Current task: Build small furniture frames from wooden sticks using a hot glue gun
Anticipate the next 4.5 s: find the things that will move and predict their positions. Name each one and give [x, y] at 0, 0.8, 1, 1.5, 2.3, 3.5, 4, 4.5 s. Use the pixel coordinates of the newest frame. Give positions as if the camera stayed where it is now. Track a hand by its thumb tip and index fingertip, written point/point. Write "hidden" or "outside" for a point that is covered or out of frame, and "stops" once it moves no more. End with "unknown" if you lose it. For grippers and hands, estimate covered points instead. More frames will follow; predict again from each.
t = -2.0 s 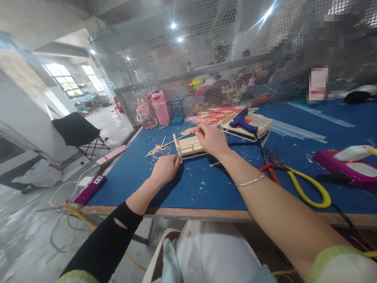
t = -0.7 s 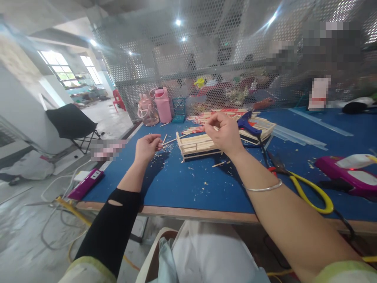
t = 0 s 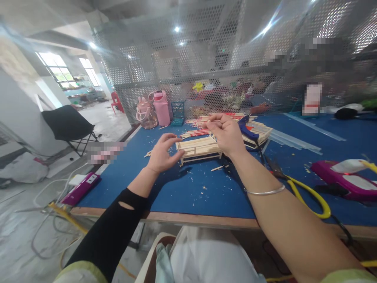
wooden stick bench frame: [199, 149] [190, 151] [190, 151] [191, 151] [190, 149] [197, 146] stops
red and yellow scissors: [289, 182] [289, 182] [289, 182] [289, 182] [289, 182] [277, 181] [262, 187] [240, 195]
short wooden stick: [205, 121] [185, 148] [185, 148] [185, 148] [186, 147] [218, 169] [202, 162] [207, 172]
left hand: [182, 148]/[181, 140] [190, 153]/[188, 149] [189, 153]/[187, 150] [189, 152]/[186, 152] [190, 152]/[186, 151] [213, 168]/[213, 171] [197, 160]/[200, 175] [204, 170]/[206, 185]
right hand: [206, 122]/[208, 122] [186, 151]/[186, 153] [185, 151]/[184, 154] [186, 149]/[185, 143] [191, 148]/[186, 141] [274, 190]/[276, 172] unknown

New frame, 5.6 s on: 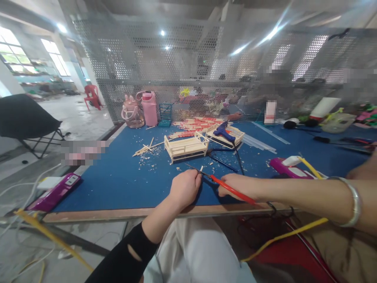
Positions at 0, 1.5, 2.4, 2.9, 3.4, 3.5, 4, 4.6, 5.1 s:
red and yellow scissors: [227, 187] [250, 176] stops
short wooden stick: [201, 169] [186, 165] [177, 152] [177, 152] [175, 150] stops
left hand: [199, 174]/[198, 181] [187, 169]/[188, 173] [165, 159]/[163, 142] [170, 155]/[172, 134] [176, 154]/[182, 142] [175, 153]/[182, 142] [174, 151]/[180, 137] stops
right hand: [222, 196]/[227, 193] [236, 168]/[250, 172] [176, 153]/[175, 155] [177, 152]/[176, 153] stops

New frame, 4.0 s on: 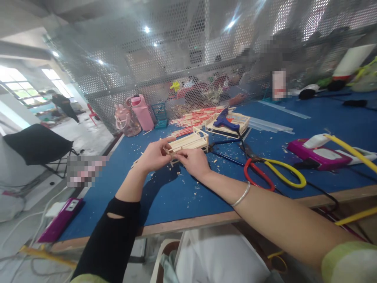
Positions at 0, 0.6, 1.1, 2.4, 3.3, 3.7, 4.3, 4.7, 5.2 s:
short wooden stick: [173, 154] [174, 154] [173, 153] [170, 181] [171, 158] [170, 159] hidden hidden hidden
left hand: [170, 156]/[175, 139] [174, 151]/[173, 137] [171, 154]/[173, 138] [174, 153]/[172, 145] [168, 151]/[165, 134] [170, 152]/[167, 155] [173, 154]/[168, 157] [173, 155]/[168, 156] [170, 162]/[171, 158]
right hand: [174, 155]/[174, 155] [175, 155]/[174, 155] [174, 154]/[173, 155] [178, 185]/[179, 186] [174, 160]/[180, 170] [173, 160]/[179, 169] [181, 151]/[183, 163] [174, 161]/[182, 168] [237, 125]/[237, 126]

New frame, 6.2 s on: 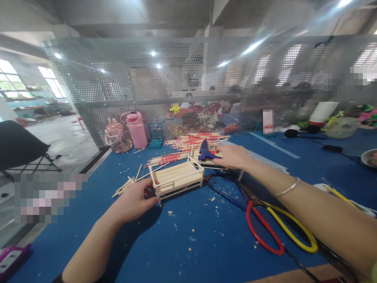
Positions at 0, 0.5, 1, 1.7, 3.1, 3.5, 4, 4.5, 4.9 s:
blue hot glue gun: [207, 152] [243, 132] [218, 161] [216, 157] [218, 161] stops
left hand: [157, 198]/[162, 189] [159, 196]/[162, 190] [161, 195]/[162, 190] [163, 195]/[162, 189] [170, 189]/[164, 183] [168, 191]/[165, 183] [163, 181]/[160, 185] [160, 177]/[156, 171] [163, 179]/[156, 176]
right hand: [214, 157]/[218, 153] [242, 141]/[235, 151] [226, 168]/[229, 168] [221, 167]/[226, 160] [172, 206]/[173, 199] [177, 193]/[174, 173] [174, 193]/[174, 187] [176, 192]/[171, 190] [178, 194]/[175, 189]

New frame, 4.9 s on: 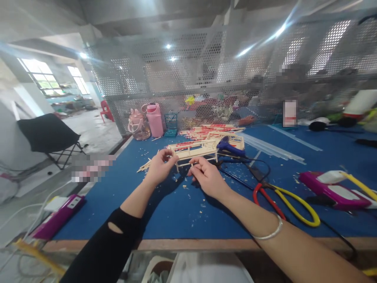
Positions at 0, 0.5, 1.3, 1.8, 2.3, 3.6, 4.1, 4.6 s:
wooden stick bench frame: [193, 154] [187, 159] [182, 160] [183, 158] [188, 157] stops
red and yellow scissors: [276, 197] [276, 197] [276, 197] [276, 197] [276, 197] [275, 195] [276, 217] [278, 256]
short wooden stick: hidden hidden hidden hidden hidden [211, 204] [204, 198] [223, 205]
left hand: [178, 157]/[173, 154] [183, 160]/[180, 150] [181, 157]/[172, 144] [173, 154]/[169, 146] [180, 169]/[176, 151] [213, 204]/[211, 226] [203, 200]/[205, 216] [221, 205]/[221, 226]
right hand: [191, 168]/[189, 165] [182, 148]/[182, 152] [174, 151]/[175, 155] [173, 149]/[173, 152] [196, 146]/[198, 150] [271, 198]/[271, 180] unknown

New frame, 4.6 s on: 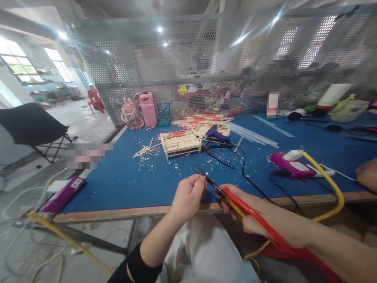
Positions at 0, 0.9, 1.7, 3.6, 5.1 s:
wooden stick bench frame: [181, 144] [181, 144] [181, 144] [181, 144] [173, 146]
red and yellow scissors: [242, 208] [245, 207] [233, 201] [255, 158] [239, 163]
short wooden stick: [205, 177] [206, 180] [199, 175] [194, 175] [168, 146]
left hand: [204, 177]/[203, 192] [205, 180]/[204, 198] [201, 176]/[200, 194] [198, 175]/[200, 186] [170, 155]/[161, 134]
right hand: [237, 220]/[224, 203] [237, 218]/[237, 215] [227, 208]/[229, 204] [235, 151]/[249, 160] [170, 147]/[169, 149]

